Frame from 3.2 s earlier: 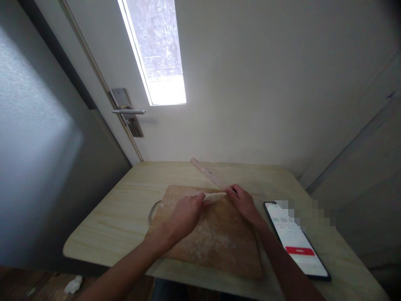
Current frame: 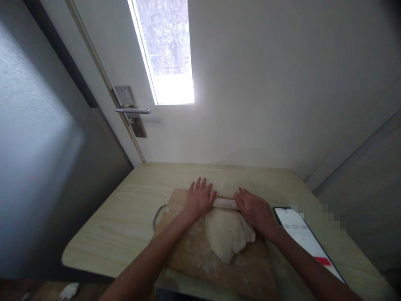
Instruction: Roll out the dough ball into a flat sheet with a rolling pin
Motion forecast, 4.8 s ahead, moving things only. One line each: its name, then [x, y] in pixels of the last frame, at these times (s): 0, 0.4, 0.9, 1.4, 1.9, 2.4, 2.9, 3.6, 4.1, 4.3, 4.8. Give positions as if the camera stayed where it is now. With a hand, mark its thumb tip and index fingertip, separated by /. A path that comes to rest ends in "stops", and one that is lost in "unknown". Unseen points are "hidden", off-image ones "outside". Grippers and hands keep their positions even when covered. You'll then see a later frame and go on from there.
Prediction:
wooden rolling pin: [224, 203] [227, 215] [226, 223] [224, 213] [220, 206] [224, 226] [223, 221] [222, 208] [222, 210] [225, 220] [223, 216]
wooden cutting board: [214, 242] [212, 248] [208, 243] [211, 243] [212, 245] [210, 249] [209, 242] [211, 244] [207, 245] stops
left hand: [216, 192]/[212, 184] [216, 216]/[214, 210] [216, 221]/[212, 203] [217, 201]/[212, 190] [211, 188]/[207, 188] [213, 233]/[211, 211] [216, 215]/[213, 200] [215, 194]/[210, 186] [213, 203]/[210, 192] [215, 225]/[212, 207] [215, 208]/[210, 198]
right hand: [236, 197]/[235, 194] [241, 224]/[240, 212] [243, 231]/[238, 215] [237, 206]/[234, 201] [234, 195]/[233, 195] [244, 236]/[238, 223] [238, 217]/[235, 207] [234, 195]/[231, 188] [236, 202]/[234, 199] [242, 222]/[239, 211] [235, 209]/[236, 201]

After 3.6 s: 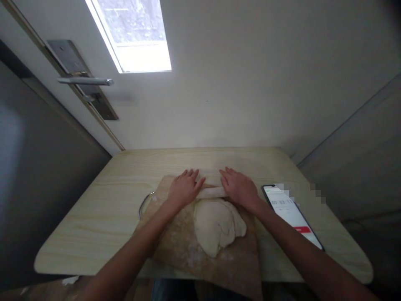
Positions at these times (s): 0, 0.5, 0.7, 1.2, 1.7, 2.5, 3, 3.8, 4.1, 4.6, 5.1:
wooden rolling pin: [212, 192] [212, 195] [215, 205] [212, 200] [211, 192] [204, 203] [185, 211] [183, 194] [183, 194] [184, 198] [181, 207]
wooden cutting board: [201, 229] [197, 230] [196, 229] [195, 228] [195, 227] [189, 230] [184, 229] stops
left hand: [204, 180]/[199, 171] [202, 189]/[199, 177] [204, 211]/[201, 193] [204, 194]/[199, 184] [203, 181]/[198, 170] [191, 206]/[189, 198] [173, 222]/[169, 211] [172, 182]/[169, 173] [171, 179]/[168, 173] [170, 192]/[171, 183] [170, 212]/[169, 194]
right hand: [223, 178]/[221, 171] [226, 186]/[223, 182] [231, 205]/[228, 194] [225, 193]/[225, 184] [220, 179]/[223, 170] [218, 205]/[216, 197] [197, 208]/[198, 193] [188, 174]/[193, 162] [190, 172]/[195, 162] [197, 185]/[197, 173] [200, 201]/[200, 187]

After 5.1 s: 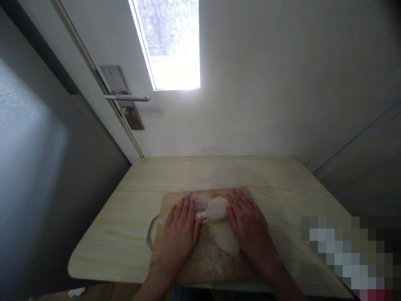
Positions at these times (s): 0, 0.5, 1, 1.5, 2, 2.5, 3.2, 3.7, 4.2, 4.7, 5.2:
wooden rolling pin: [210, 214] [207, 199] [209, 201] [212, 218] [210, 202] [208, 197] [213, 208] [226, 223] [222, 209] [218, 202] [225, 226]
wooden cutting board: [206, 235] [206, 235] [206, 235] [206, 235] [206, 235] [206, 235] [215, 233] [213, 234] [216, 234] [217, 234] [210, 235]
left hand: [200, 218]/[196, 201] [198, 187]/[193, 179] [199, 192]/[194, 183] [204, 227]/[195, 204] [201, 195]/[195, 183] [199, 185]/[192, 177] [197, 218]/[200, 208] [217, 225]/[212, 203] [211, 194]/[205, 182] [204, 180]/[201, 181] [212, 226]/[205, 208]
right hand: [229, 209]/[226, 194] [215, 181]/[217, 173] [219, 187]/[218, 176] [231, 216]/[226, 200] [220, 188]/[218, 177] [216, 181]/[216, 172] [226, 210]/[231, 202] [240, 223]/[240, 203] [230, 192]/[231, 179] [228, 180]/[231, 172] [245, 222]/[239, 207]

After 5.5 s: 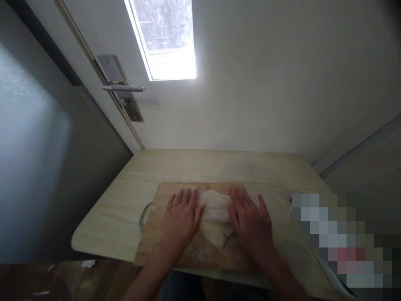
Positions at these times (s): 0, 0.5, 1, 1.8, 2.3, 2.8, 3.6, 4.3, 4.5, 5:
wooden rolling pin: [214, 214] [213, 195] [213, 194] [217, 202] [215, 191] [214, 189] [211, 196] [255, 182] stops
wooden cutting board: [197, 225] [197, 225] [197, 225] [197, 225] [197, 225] [203, 226] [201, 232] [204, 234] stops
left hand: [202, 207]/[197, 192] [203, 173]/[200, 175] [201, 175]/[197, 182] [206, 194]/[204, 189] [205, 175]/[202, 178] [202, 172]/[199, 177] [176, 233]/[183, 227] [216, 219]/[200, 201] [211, 212]/[200, 200] [207, 197]/[198, 199]
right hand: [231, 208]/[229, 191] [226, 176]/[226, 166] [226, 175]/[226, 170] [230, 192]/[229, 181] [223, 173]/[225, 166] [225, 175]/[226, 170] [230, 207]/[231, 205] [263, 189]/[246, 199] stops

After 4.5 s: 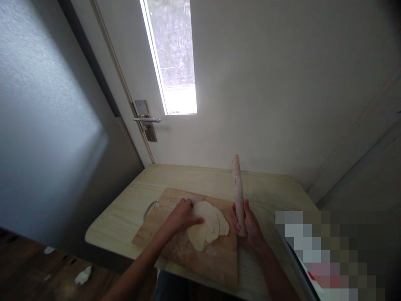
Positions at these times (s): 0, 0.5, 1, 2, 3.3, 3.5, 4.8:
flattened pale dough: [208, 224] [207, 225] [207, 224] [195, 199] [194, 224] [200, 218] [200, 211]
left hand: [202, 220]/[194, 209] [200, 206]/[193, 208] [204, 221]/[195, 207] [198, 212]/[201, 199] [181, 247]/[187, 211] [197, 237]/[200, 212] [217, 201]/[205, 220]

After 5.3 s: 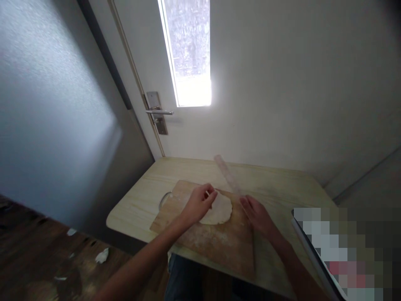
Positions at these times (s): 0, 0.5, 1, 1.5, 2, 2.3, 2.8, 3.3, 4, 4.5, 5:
wooden rolling pin: [233, 184] [214, 213] [211, 208] [212, 206] [214, 201] [214, 204] [213, 198] [213, 206] [214, 199] stops
left hand: [218, 193]/[216, 199] [201, 208]/[197, 210] [200, 198]/[194, 208] [199, 195]/[194, 204] [201, 195]/[196, 201] [200, 198]/[196, 203] [201, 189]/[195, 199] [199, 199]/[196, 202] [201, 188]/[195, 197] [200, 195]/[194, 202] [200, 192]/[194, 201]
right hand: [240, 199]/[240, 207] [222, 219]/[229, 215] [221, 201]/[232, 216] [222, 198]/[230, 210] [228, 197]/[232, 204] [228, 200]/[233, 207] [227, 194]/[230, 201] [228, 203]/[231, 209] [227, 194]/[230, 202] [227, 200]/[231, 206] [226, 196]/[231, 206]

